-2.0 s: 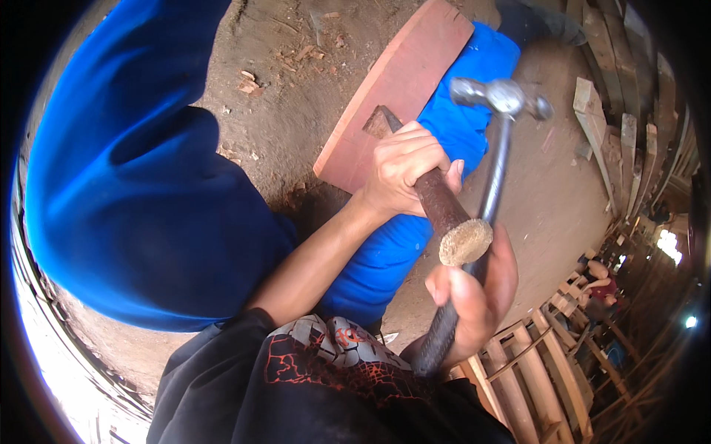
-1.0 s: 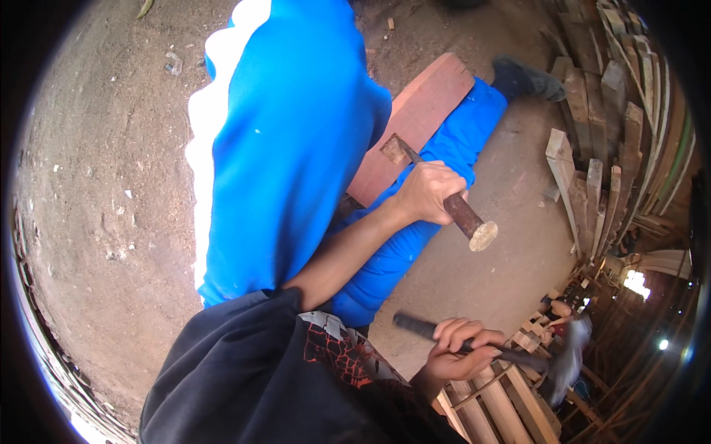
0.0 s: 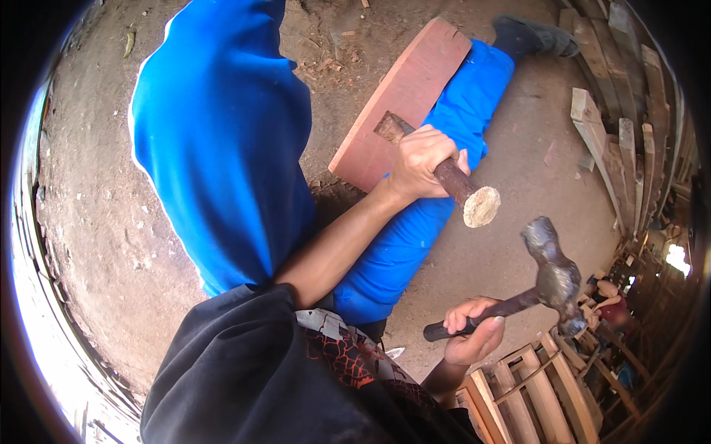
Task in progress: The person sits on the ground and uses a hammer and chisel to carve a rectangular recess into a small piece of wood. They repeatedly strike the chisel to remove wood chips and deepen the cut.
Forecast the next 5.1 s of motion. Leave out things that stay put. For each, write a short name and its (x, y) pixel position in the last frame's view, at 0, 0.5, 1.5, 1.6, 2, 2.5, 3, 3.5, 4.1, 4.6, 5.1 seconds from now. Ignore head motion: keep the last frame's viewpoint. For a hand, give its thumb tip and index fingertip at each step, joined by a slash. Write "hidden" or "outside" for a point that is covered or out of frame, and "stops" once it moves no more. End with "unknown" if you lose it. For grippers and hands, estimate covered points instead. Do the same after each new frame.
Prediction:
ball-peen hammer with black handle: (513, 304) (513, 296) (510, 298) (522, 309) (516, 322) (547, 355) (541, 350) (477, 260) (425, 229) (429, 226) (425, 221)
chisel with brown wooden handle: (440, 166) (440, 164) (438, 157) (438, 158) (440, 158) (439, 157) (441, 155) (371, 110) (379, 79) (407, 128) (397, 124)
left hand: (464, 151)/(450, 163) (466, 151)/(449, 161) (465, 142)/(448, 153) (465, 143)/(448, 154) (466, 145)/(449, 155) (464, 143)/(447, 153) (464, 144)/(447, 152) (421, 87)/(405, 108) (397, 60)/(387, 80) (425, 142)/(409, 129) (411, 141)/(402, 131)
right hand: (499, 319)/(472, 311) (500, 314)/(471, 307) (497, 315)/(468, 308) (508, 325)/(478, 313) (498, 332)/(469, 320) (552, 365)/(522, 343) (547, 357)/(515, 337) (473, 269)/(451, 279) (418, 235)/(407, 246) (421, 228)/(409, 242) (414, 226)/(406, 239)

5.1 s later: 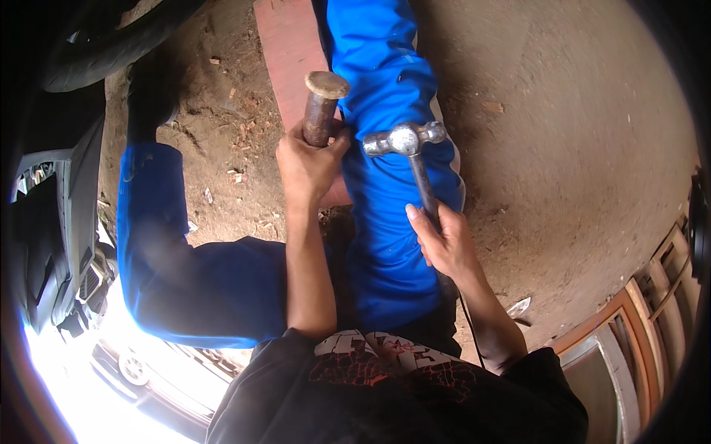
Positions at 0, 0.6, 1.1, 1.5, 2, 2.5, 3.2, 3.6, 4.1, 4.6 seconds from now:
ball-peen hammer with black handle: (427, 194) (408, 202) (383, 212) (382, 211) (387, 217) hidden hidden hidden (372, 207) (369, 217)
chisel with brown wooden handle: (315, 131) (249, 146) (245, 145) (252, 149) (162, 327) (126, 365) (103, 339) (107, 331) (185, 220) (260, 153)
left hand: (343, 132)/(332, 127) (279, 125)/(275, 117) (278, 124)/(272, 123) (286, 130)/(274, 125) (94, 328)/(88, 220) (87, 377)/(58, 275) (91, 377)/(55, 267) (92, 370)/(59, 257) (192, 177)/(205, 193) (283, 116)/(277, 125)
right hand: (409, 214)/(418, 225) (396, 238)/(415, 234) (390, 243)/(404, 225) (390, 238)/(405, 228) (392, 229)/(407, 224) (394, 225)/(411, 222) (393, 225)/(410, 223) (395, 225)/(413, 222) (392, 221)/(410, 223) (388, 243)/(408, 227)

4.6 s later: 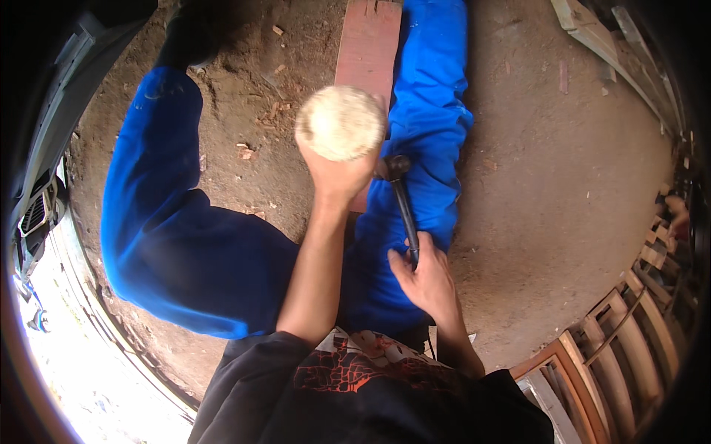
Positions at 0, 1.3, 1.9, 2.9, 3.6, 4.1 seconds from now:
ball-peen hammer with black handle: (408, 220) (383, 249) (364, 226) (464, 255) (482, 251) (522, 277)
chisel with brown wooden handle: (342, 129) (333, 128) (441, 184) (415, 171) (418, 149) (423, 137)
left hand: (385, 108)/(372, 112) (378, 104)/(375, 118) (473, 166)/(451, 173) (453, 210)/(454, 172) (447, 154)/(435, 138) (448, 139)/(434, 131)
right hand: (393, 252)/(410, 242) (417, 177)/(456, 143) (370, 241)/(382, 217) (503, 229)/(484, 225) (498, 262)/(492, 236) (568, 285)/(527, 276)

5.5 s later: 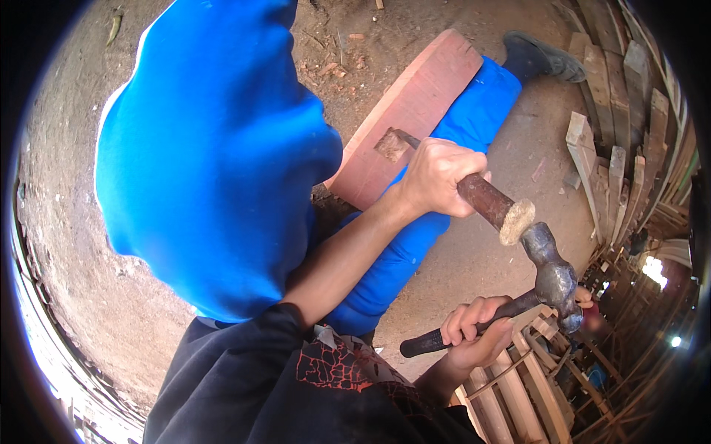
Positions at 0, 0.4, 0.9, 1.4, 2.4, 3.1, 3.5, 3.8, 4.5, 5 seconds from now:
ball-peen hammer with black handle: (505, 311) (503, 312) (501, 312) (512, 317) (537, 376) (535, 327) (524, 326) (512, 327) (507, 325) (502, 319)
left hand: (484, 180)/(470, 178) (484, 173)/(466, 175) (483, 161)/(465, 169) (485, 159)/(466, 166) (489, 163)/(469, 169) (485, 165)/(468, 167) stops
right hand: (515, 323)/(480, 312) (511, 326)/(479, 315) (507, 328)/(474, 318) (518, 333)/(484, 318) (568, 402)/(539, 380) (564, 325)/(522, 327) (543, 334)/(502, 332) (521, 337)/(485, 334) (517, 336)/(478, 330) (507, 331)/(471, 324)

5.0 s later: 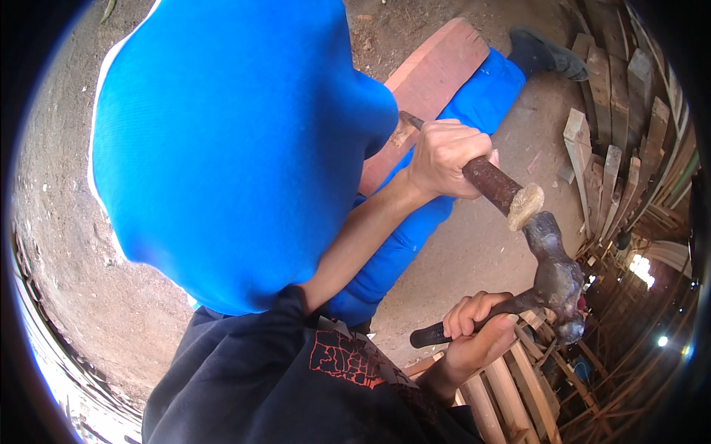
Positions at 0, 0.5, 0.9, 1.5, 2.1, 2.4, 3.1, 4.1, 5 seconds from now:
ball-peen hammer with black handle: (509, 307) (531, 366) (535, 348) (501, 283) (498, 272) (449, 235) (428, 213) (427, 209) (420, 204)
chisel with brown wooden handle: (467, 162) (472, 164) (467, 168) (462, 207) (456, 180) (395, 57) (440, 86) (465, 112) (483, 105)
left hand: (492, 156)/(469, 161) (496, 156)/(477, 160) (492, 169)/(478, 171) (471, 225)/(472, 212) (466, 174)/(457, 169) (414, 41)/(411, 38) (450, 83)/(451, 60) (469, 111)/(478, 91) (482, 107)/(494, 97)
right hand: (515, 320)/(477, 313) (560, 388)/(526, 360) (567, 361)/(528, 346) (508, 285)/(478, 289) (490, 274)/(475, 269) (439, 225)/(436, 232) (422, 200)/(413, 215) (421, 199)/(415, 215) (414, 194)/(409, 208)

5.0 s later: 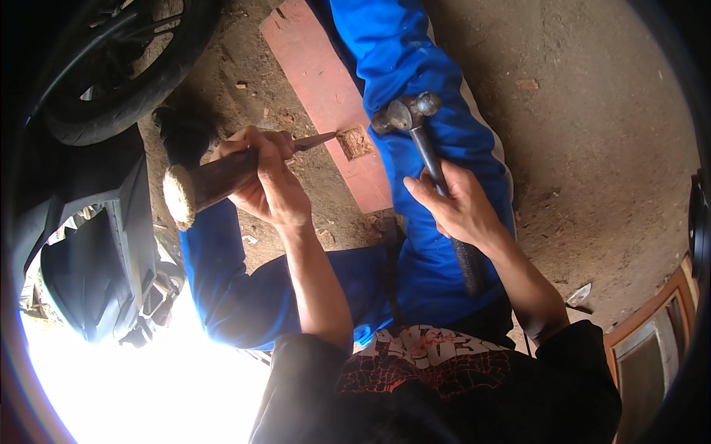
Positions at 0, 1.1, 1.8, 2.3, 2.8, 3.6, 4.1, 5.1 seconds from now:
ball-peen hammer with black handle: (438, 178) (436, 175) (435, 178) (436, 177) (434, 176) (446, 177) (475, 212) (493, 227)
chisel with brown wooden handle: (251, 162) (267, 177) (279, 192) (342, 220) (361, 225) (407, 228) (413, 225) (434, 211)
left hand: (266, 142)/(247, 139) (277, 150)/(260, 156) (301, 172)/(275, 181) (382, 203)/(360, 192) (388, 204)/(383, 201) (428, 248)/(418, 219) (434, 237)/(424, 220) (403, 155)/(333, 152)
right hand: (409, 184)/(430, 193) (409, 186)/(428, 193) (407, 183)/(428, 192) (410, 183)/(428, 190) (409, 183)/(424, 190) (430, 187)/(437, 190) (461, 309)/(471, 218) (488, 261)/(477, 207)

